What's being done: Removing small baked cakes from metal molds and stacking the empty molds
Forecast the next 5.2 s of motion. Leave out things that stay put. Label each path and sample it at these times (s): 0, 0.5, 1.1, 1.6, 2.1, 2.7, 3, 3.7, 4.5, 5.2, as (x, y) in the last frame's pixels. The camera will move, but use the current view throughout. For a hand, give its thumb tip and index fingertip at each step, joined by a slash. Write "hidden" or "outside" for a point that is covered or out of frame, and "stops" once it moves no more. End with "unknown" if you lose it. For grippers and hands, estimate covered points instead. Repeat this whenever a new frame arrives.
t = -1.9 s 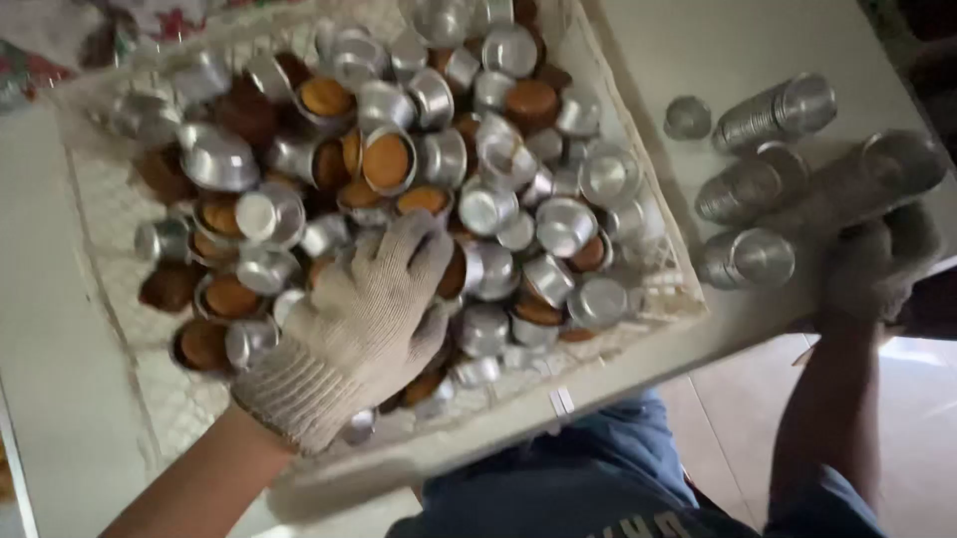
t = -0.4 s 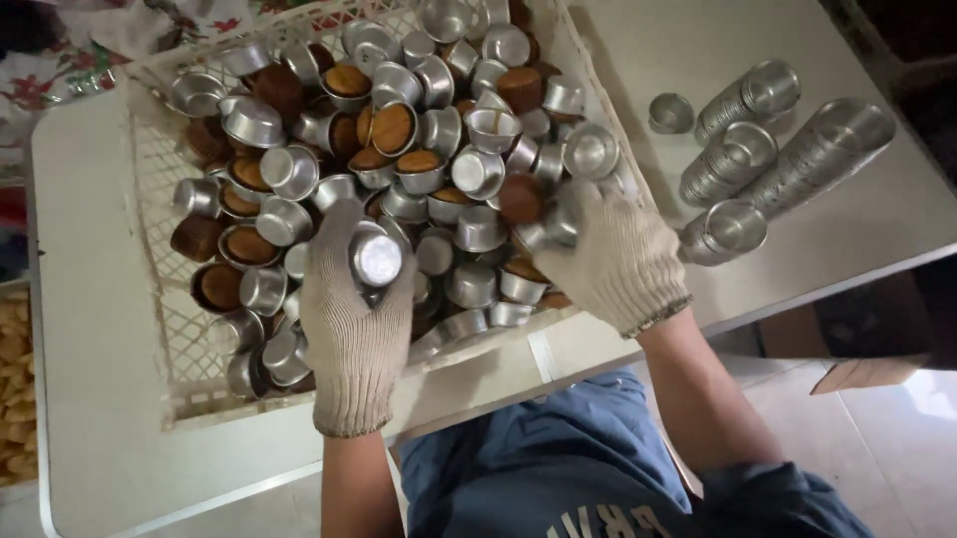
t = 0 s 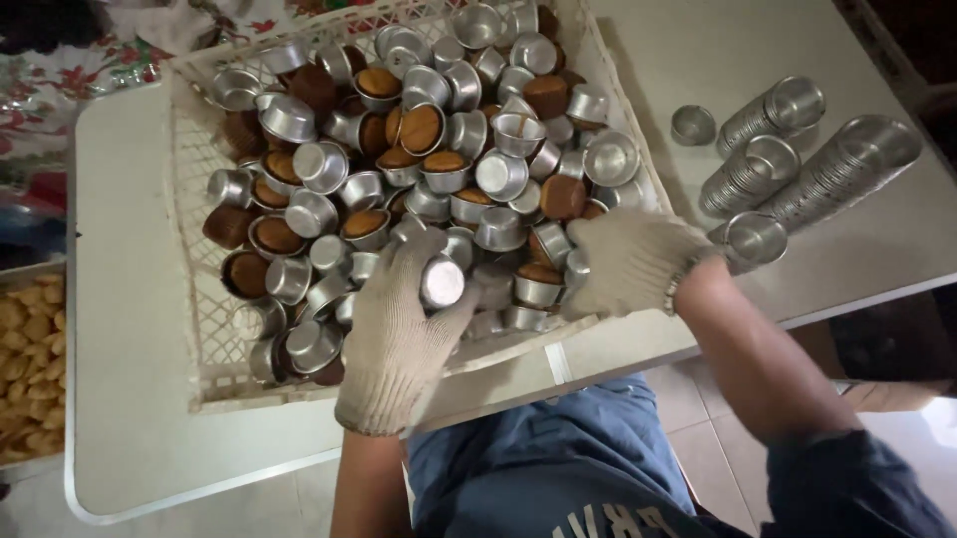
stack of nested metal molds: (577, 266) (589, 224) (577, 284) (579, 267) (566, 240) (527, 265) (602, 232) (469, 315) (595, 218) (536, 268)
small metal mold: (441, 282) (440, 248) hidden hidden hidden hidden hidden hidden hidden hidden
small metal mold: hidden hidden hidden hidden (470, 255) (433, 265) (425, 246) hidden hidden hidden
small brown cake: hidden hidden (553, 271) (532, 225) (507, 264) hidden hidden hidden hidden hidden
left hand: (484, 287)/(447, 247) (475, 263)/(436, 200) (501, 252)/(479, 203) (477, 273)/(458, 226) (485, 256)/(464, 251) (438, 244)/(412, 229) (471, 253)/(418, 185) (426, 253)/(431, 218) (427, 269)/(435, 227) (452, 210)/(446, 209)
right hand: (563, 311)/(596, 270) (552, 229)/(601, 170) (520, 257)/(529, 225) (544, 224)/(588, 222) (552, 275)/(558, 226) (498, 293)/(500, 237) (515, 232)/(546, 185) (438, 327)/(426, 288) (537, 229)/(542, 164) (515, 225)/(501, 195)

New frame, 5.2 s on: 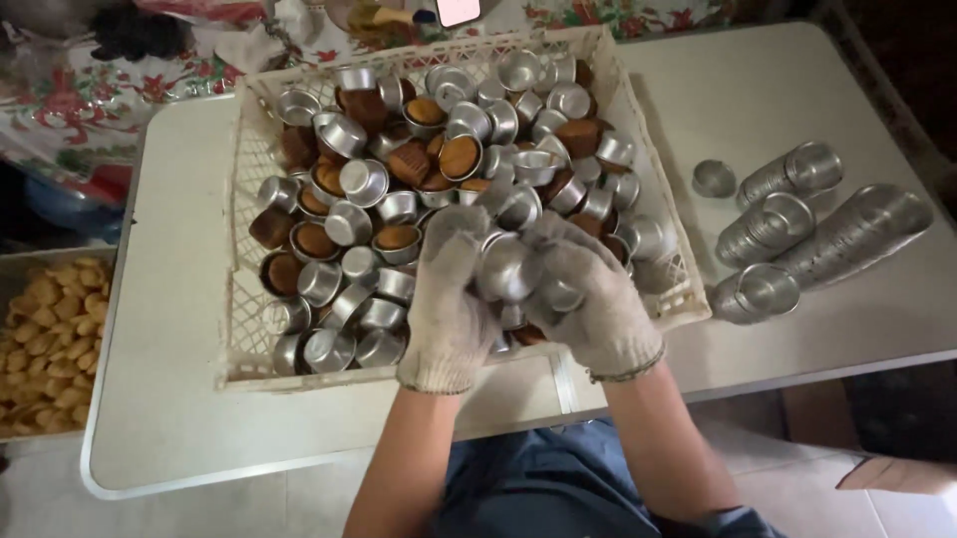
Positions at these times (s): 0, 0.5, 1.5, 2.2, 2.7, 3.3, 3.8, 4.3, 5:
stack of nested metal molds: (559, 290) (571, 319) (539, 163) hidden hidden (510, 274) (520, 291) (546, 268) (677, 292)
handful of metal molds: hidden hidden (401, 291) (348, 252) (343, 298) (467, 257) (455, 250) hidden hidden
left hand: (494, 224)/(488, 224) (428, 216)/(449, 201) (399, 319)/(425, 266) (388, 250)/(380, 226) (302, 253)/(316, 268) (474, 276)/(455, 233) (437, 238)/(452, 223) (490, 288)/(478, 285) (502, 245)/(445, 273)
right hand: (544, 247)/(532, 221) (524, 286)/(533, 274) (526, 208)/(517, 152) (480, 214)/(480, 181) (491, 193)/(493, 194) (471, 268)/(497, 224) (489, 288)/(515, 255) (497, 311)/(541, 225) (625, 239)/(669, 228)

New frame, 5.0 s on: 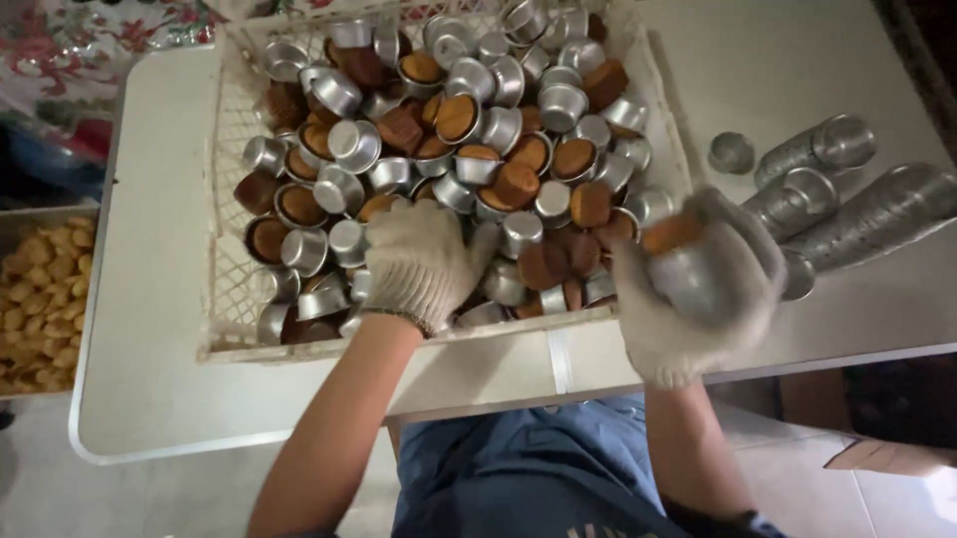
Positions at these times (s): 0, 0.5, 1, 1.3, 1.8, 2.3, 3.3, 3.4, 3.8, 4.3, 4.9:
stack of nested metal molds: (688, 278) (645, 246) (634, 244) (627, 247) (623, 249) (569, 255) (538, 271) (529, 269) (544, 291) (522, 277) (537, 285)
handful of metal molds: hidden hidden (494, 168) (489, 184) (489, 169) (482, 270) (445, 234) (435, 221) (429, 234) hidden hidden
left hand: (502, 221)/(442, 248) (520, 226)/(505, 150) (534, 201)/(517, 161) (489, 239)/(509, 170) (503, 189)/(508, 161) (536, 317)/(512, 236) (425, 228)/(436, 205) (422, 239)/(422, 195) (427, 227)/(438, 216) (496, 248)/(496, 218) (510, 252)/(497, 245)
right hand: (635, 218)/(685, 207) (599, 231)/(651, 196) (585, 232)/(640, 196) (582, 235)/(631, 198) (575, 238)/(613, 203) (515, 270)/(550, 200) (500, 263)/(533, 215) (500, 266)/(536, 229) (481, 279)/(528, 241) (488, 313)/(487, 230) (507, 297)/(516, 245)

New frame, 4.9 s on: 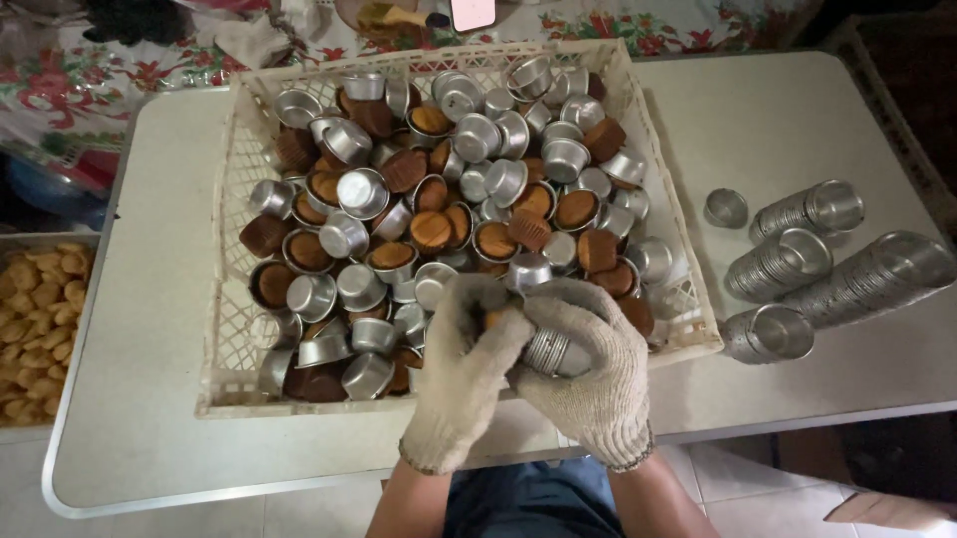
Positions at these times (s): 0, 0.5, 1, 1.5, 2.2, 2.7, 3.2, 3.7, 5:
stack of nested metal molds: (550, 350) (551, 349) (567, 317) (860, 332) (823, 333) (800, 340) stops
short stack of metal molds: hidden hidden hidden hidden hidden hidden hidden (602, 269) (557, 326)
left hand: (523, 315)/(508, 305) (529, 322)/(564, 319) (532, 333)/(542, 296) (476, 303)/(483, 287) (477, 300)/(485, 292) (476, 330)/(458, 314) (445, 299)/(432, 272) (453, 313)/(436, 269) (465, 339)/(435, 320)
right hand: (516, 356)/(528, 308) (510, 360)/(526, 298) (557, 338)/(571, 301) (785, 324)/(830, 340) (779, 314)/(808, 332) (520, 334)/(521, 303) (488, 307)/(515, 271) (556, 284)/(573, 233) (533, 341)/(566, 303)

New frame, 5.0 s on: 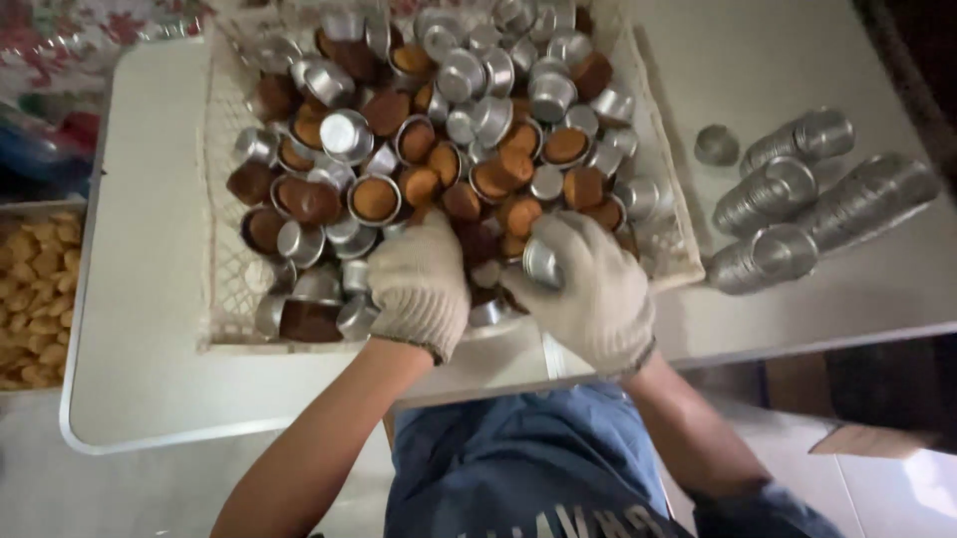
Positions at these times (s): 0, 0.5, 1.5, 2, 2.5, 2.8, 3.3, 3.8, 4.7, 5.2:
short stack of metal molds: (543, 263) (581, 247) hidden hidden (543, 205) (484, 258) (503, 243) (498, 274) (500, 285) (532, 274)
small metal mold: hidden (450, 244) (453, 257) (455, 264) (434, 242) (461, 259) hidden hidden hidden hidden
left hand: (457, 285)/(427, 268) (478, 261)/(441, 216) (477, 269)/(457, 212) (483, 276)/(459, 217) (461, 232)/(428, 182) (459, 227)/(458, 233) (439, 230)/(452, 213) (479, 236)/(493, 219) (483, 269)/(497, 214) (418, 195)/(402, 199)
right hand: (521, 280)/(551, 239) (537, 245)/(573, 208) (585, 220)/(536, 180) (600, 212)/(539, 187) (538, 228)/(526, 167) (449, 295)/(452, 214) (472, 262)/(491, 206) (463, 314)/(480, 234) (463, 321)/(483, 231) (479, 280)/(504, 249)

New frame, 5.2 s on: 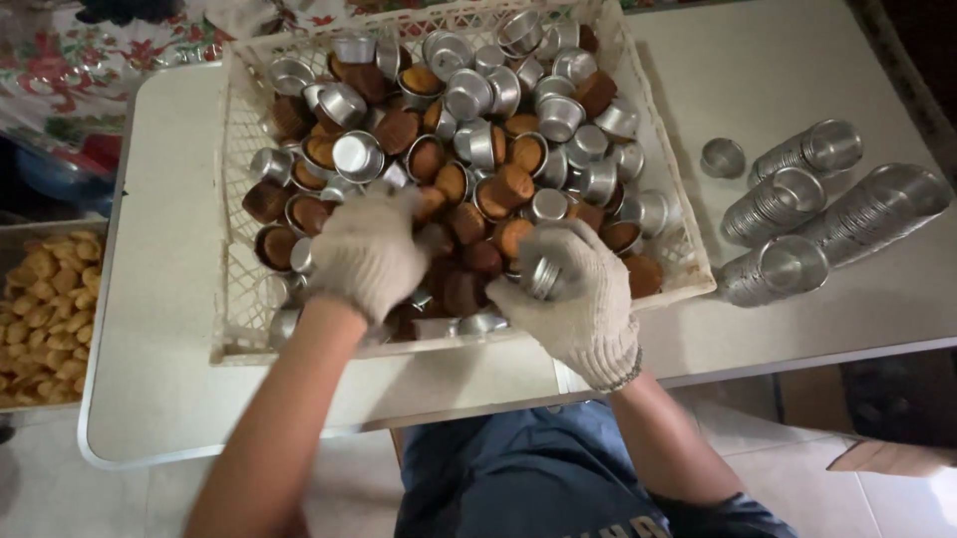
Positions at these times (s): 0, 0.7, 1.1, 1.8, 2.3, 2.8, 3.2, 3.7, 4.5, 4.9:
short stack of metal molds: (544, 278) (528, 290) (526, 289) (529, 286) (514, 282) (529, 268) (555, 245) (558, 249) (521, 287) (520, 272)
metal mold with cake: hidden hidden hidden (431, 121) (432, 201) (442, 232) (489, 252) (462, 211) (491, 295) (488, 280)
left hand: (431, 201)/(414, 204) (477, 162)/(423, 139) (445, 160)/(404, 137) (464, 130)/(436, 103) (468, 214)/(461, 167) (418, 178)/(466, 188) (458, 221)/(510, 218) (465, 211)/(440, 172) (466, 227)/(455, 255) (483, 245)/(479, 278)
right hand: (491, 284)/(516, 253) (493, 284)/(504, 260) (493, 284)/(503, 266) (495, 302)/(502, 258) (480, 298)/(499, 243) (505, 277)/(530, 237) (502, 269)/(551, 200) (521, 245)/(566, 208) (473, 336)/(502, 238) (479, 301)/(493, 245)

